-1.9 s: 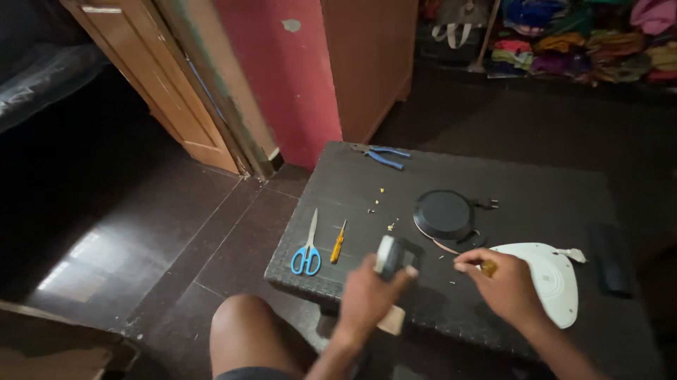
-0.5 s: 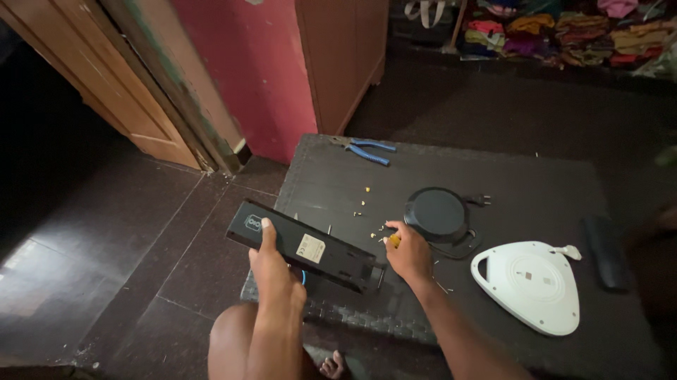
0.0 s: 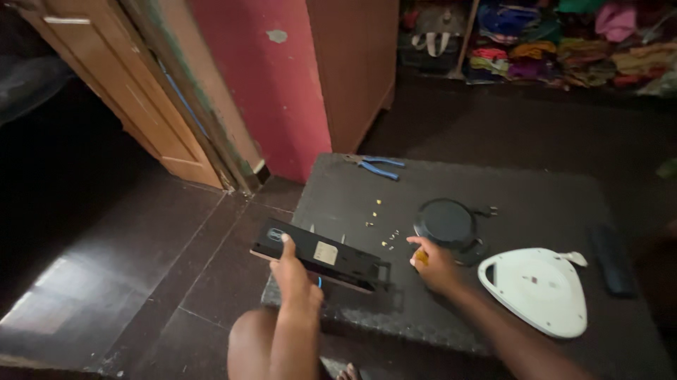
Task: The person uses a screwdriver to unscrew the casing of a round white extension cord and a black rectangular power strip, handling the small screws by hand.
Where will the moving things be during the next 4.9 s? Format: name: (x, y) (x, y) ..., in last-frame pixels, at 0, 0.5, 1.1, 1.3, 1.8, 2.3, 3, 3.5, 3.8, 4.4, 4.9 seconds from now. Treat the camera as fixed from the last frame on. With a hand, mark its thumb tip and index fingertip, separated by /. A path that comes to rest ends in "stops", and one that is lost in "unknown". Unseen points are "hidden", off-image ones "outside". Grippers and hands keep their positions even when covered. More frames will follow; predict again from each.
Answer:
black rectangular power strip: (320, 256) (382, 297) (412, 314) (414, 314) (420, 308) (435, 303) (435, 303) (434, 304) (463, 282) (566, 267) (568, 265)
white rounded extension cord reel: (537, 288) (537, 288) (537, 288) (537, 288) (537, 285) (520, 286) (461, 293) (359, 263) (356, 271) (461, 352) (414, 340)
long yellow screwdriver: (421, 256) (541, 315) (513, 321) (608, 348) (600, 357) (589, 349) (539, 325) (530, 324) (569, 334) (577, 297) (587, 331)
left hand: (284, 234)/(291, 234) (349, 265)/(352, 262) (393, 281)/(384, 307) (397, 283)/(384, 314) (387, 278)/(397, 310) (421, 290)/(441, 316) (430, 284)/(443, 280) (311, 248)/(328, 237) (307, 249)/(327, 240) (421, 282)/(443, 301) (388, 280)/(401, 303)
right hand: (415, 261)/(412, 241) (522, 320)/(515, 319) (505, 332)/(502, 323) (521, 317)/(517, 308) (513, 305)/(534, 282) (532, 294)/(551, 304) (507, 296)/(495, 305) (454, 342)/(467, 294) (476, 322)/(494, 293) (538, 298)/(574, 308) (509, 287)/(516, 268)

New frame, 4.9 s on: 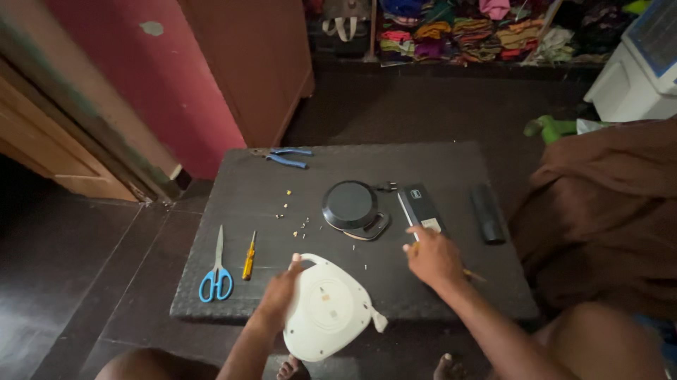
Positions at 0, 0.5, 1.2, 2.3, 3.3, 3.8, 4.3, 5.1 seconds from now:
white rounded extension cord reel: (326, 308) (321, 275) (306, 272) (297, 269) stops
round black extension cord reel: (351, 206) (351, 206) (351, 206) (400, 241) (383, 337) stops
long yellow screwdriver: (468, 272) (453, 273) (442, 265) (395, 272) (409, 254) (400, 260) (399, 262) (396, 267)
left hand: (297, 258)/(315, 278) (297, 260)/(279, 255) (349, 284)/(361, 258) (379, 274)/(371, 245) (335, 273)/(357, 270) stops
right hand: (406, 245)/(411, 228) (393, 267)/(388, 231) (392, 255)/(383, 236) (365, 274)/(362, 270) (394, 263)/(400, 240) (382, 270)/(389, 251) (380, 270)/(385, 252) (376, 271)/(372, 266)

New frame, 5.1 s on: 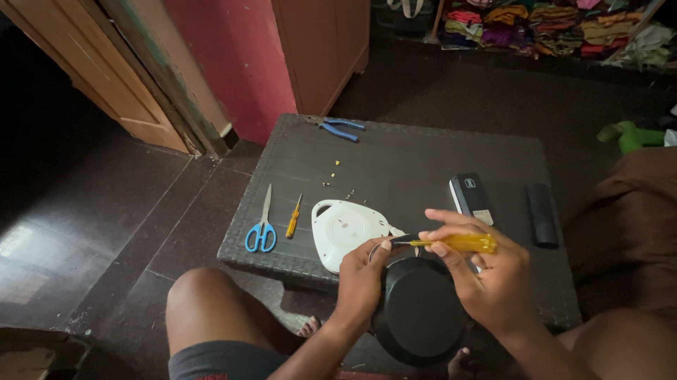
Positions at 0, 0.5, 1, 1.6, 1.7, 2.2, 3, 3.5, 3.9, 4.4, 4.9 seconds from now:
long yellow screwdriver: (458, 243) (459, 244) (454, 236) (425, 247) (432, 245) (448, 240) (433, 251) stops
right hand: (437, 243)/(433, 238) (435, 245)/(437, 223) (458, 234)/(469, 202) (435, 251)/(426, 225) (440, 249)/(431, 226) (468, 238)/(467, 203) (437, 260)/(440, 238) (439, 266)/(442, 241) (457, 251)/(441, 235) (464, 254)/(449, 236) (454, 262)/(450, 236)

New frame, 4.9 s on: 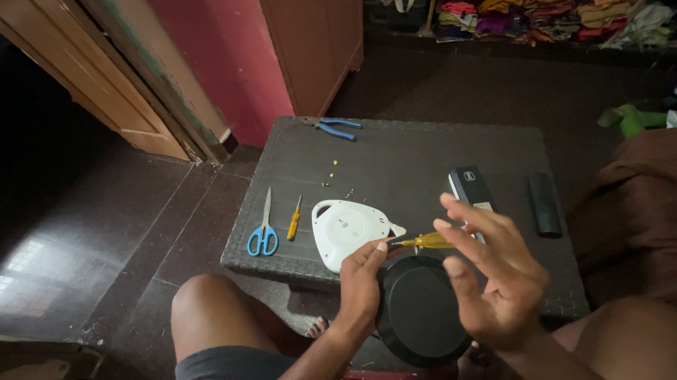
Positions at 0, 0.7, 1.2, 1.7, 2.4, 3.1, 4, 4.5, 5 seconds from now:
round black extension cord reel: (423, 308) (423, 310) (424, 309) (422, 309) (423, 312) (426, 320) (425, 323) (437, 329) (451, 331)
long yellow screwdriver: (432, 241) (436, 238) (431, 242) (427, 244) (468, 239) (428, 256) (425, 253) (434, 249) (441, 256)
left hand: (381, 243)/(402, 241) (381, 244)/(403, 243) (380, 243)/(401, 243) (381, 243)/(401, 242) (389, 246)/(402, 243) (392, 251)/(409, 248) (393, 252)/(406, 248) (398, 256)/(413, 253) (404, 256)/(419, 258)
right hand: (450, 255)/(445, 229) (460, 243)/(448, 223) (442, 257)/(440, 230) (437, 245)/(441, 234) (438, 238)/(438, 223) (409, 256)/(408, 247) (403, 259)/(405, 248) (414, 260)/(415, 252) (419, 263)/(418, 253)

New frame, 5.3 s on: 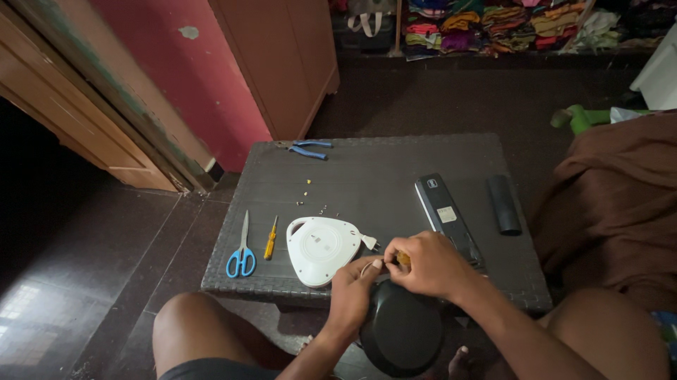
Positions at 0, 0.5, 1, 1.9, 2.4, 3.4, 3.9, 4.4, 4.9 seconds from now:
black rectangular power strip: (446, 217) (446, 217) (446, 217) (446, 217) (446, 217) (446, 217) (446, 217) (458, 202) (450, 189)
white rounded extension cord reel: (322, 249) (322, 249) (322, 249) (322, 237) (322, 235) (322, 248) (326, 244) stops
round black extension cord reel: (402, 325) (390, 265) (380, 201) (394, 198) stops
long yellow screwdriver: (403, 259) (449, 217) (462, 210) (443, 224) (440, 233) (520, 250) (498, 257) (474, 262) (491, 251)
left hand: (377, 262)/(390, 261) (353, 223)/(367, 226) (354, 178)/(349, 180) (315, 241)/(274, 242) (319, 243)/(305, 233) (305, 252)/(292, 244) (435, 235)/(419, 221) (464, 211)/(443, 217) (442, 203)/(432, 191)
right hand: (391, 268)/(389, 261) (438, 225)/(434, 225) (448, 211)/(449, 214) (420, 234)/(422, 234) (413, 238)/(413, 242) (491, 202)/(490, 206) (481, 210)/(482, 216) (476, 216)/(478, 221) (485, 197)/(480, 200)

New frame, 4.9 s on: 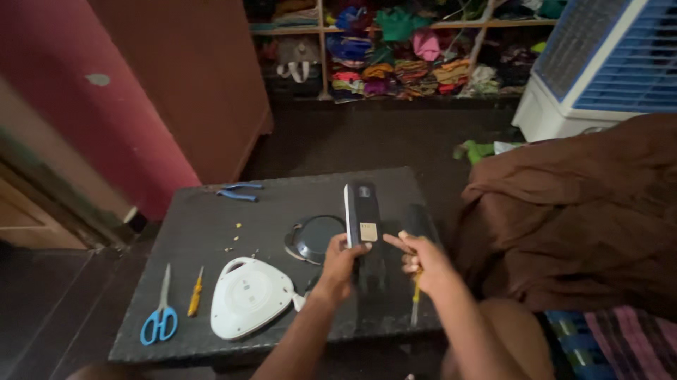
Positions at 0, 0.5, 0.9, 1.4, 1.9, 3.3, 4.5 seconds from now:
black rectangular power strip: (366, 234) (298, 342) (293, 350) (295, 347) (296, 348) outside outside
long yellow screwdriver: (417, 287) (376, 327) (365, 296) (350, 310) (349, 311) (346, 295) (327, 315)
left hand: (366, 246)/(358, 234) (309, 313)/(306, 295) (316, 336)/(301, 326) (323, 341)/(304, 324) (323, 341)/(305, 323) (319, 332)/(309, 336) (320, 334)/(304, 350)
right hand: (406, 236)/(402, 239) (340, 287)/(335, 293) (333, 298)/(331, 297) (319, 310)/(318, 302) (318, 313)/(318, 304) (334, 297)/(351, 281) (313, 325)/(322, 298)

